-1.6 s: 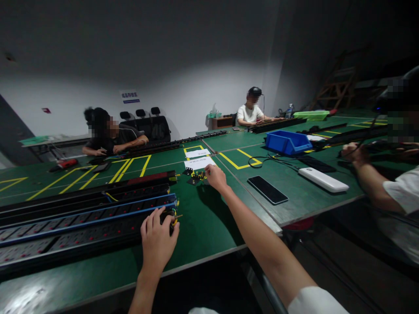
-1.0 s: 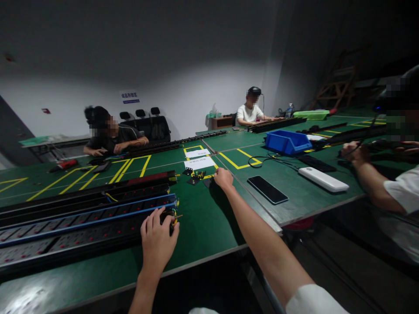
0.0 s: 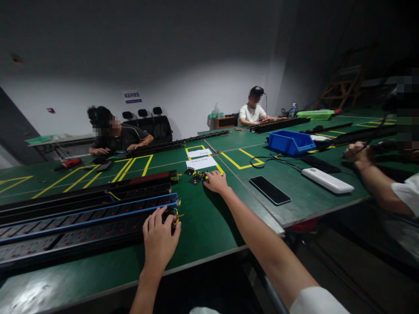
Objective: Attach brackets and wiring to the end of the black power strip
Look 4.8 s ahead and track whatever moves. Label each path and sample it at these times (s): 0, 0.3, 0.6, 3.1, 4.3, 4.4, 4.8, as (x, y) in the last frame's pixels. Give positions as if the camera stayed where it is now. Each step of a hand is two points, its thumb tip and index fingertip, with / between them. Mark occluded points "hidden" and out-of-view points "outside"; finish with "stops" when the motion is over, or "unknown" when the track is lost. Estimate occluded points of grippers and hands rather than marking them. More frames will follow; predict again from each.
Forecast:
black bracket with yellow wire: (206, 178) (206, 178) (206, 178) (223, 165) (220, 172) (222, 170) (223, 169)
right hand: (205, 181)/(205, 174) (205, 181)/(206, 175) (204, 181)/(207, 177) (223, 160)/(229, 163) (228, 165)/(220, 165) (229, 161)/(222, 164) (229, 159)/(224, 163)

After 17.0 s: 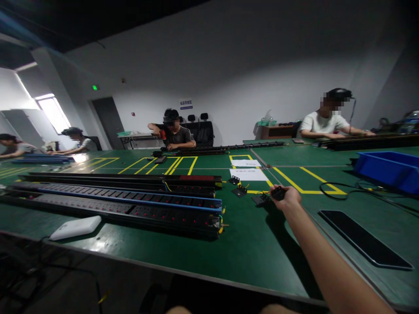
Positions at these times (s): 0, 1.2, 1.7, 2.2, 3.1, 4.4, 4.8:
black bracket with yellow wire: (278, 193) (278, 194) (278, 193) (275, 192) (253, 194) (251, 197) (251, 198)
right hand: (281, 189)/(282, 185) (278, 189)/(281, 185) (279, 190)/(282, 186) (277, 187)/(280, 185) (252, 187)/(252, 185) (251, 190)/(251, 188) (251, 191)/(251, 189)

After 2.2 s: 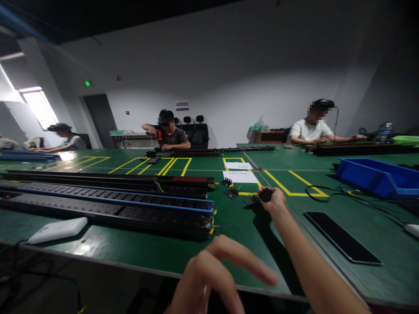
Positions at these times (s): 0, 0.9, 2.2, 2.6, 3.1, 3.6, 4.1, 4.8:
black bracket with yellow wire: (265, 194) (244, 196) stops
left hand: (235, 300)/(233, 298) (210, 234)/(217, 225) (211, 237)/(218, 234) (210, 237)/(218, 235) (211, 237)/(218, 235) (211, 237)/(217, 235) (212, 238)/(217, 239) (211, 238)/(216, 239)
right hand: (267, 190)/(269, 187) (244, 189)/(244, 187) stops

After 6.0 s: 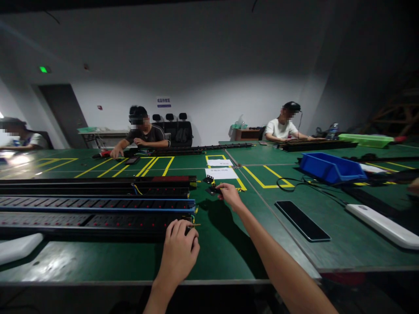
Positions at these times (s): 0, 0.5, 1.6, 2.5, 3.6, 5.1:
black bracket with yellow wire: (218, 192) (217, 198) (215, 195) (214, 202) (200, 221) (197, 224)
right hand: (221, 193)/(216, 189) (218, 197)/(215, 197) (222, 198)/(218, 194) (217, 209)/(208, 198) (204, 234)/(198, 224) (197, 222)/(198, 221)

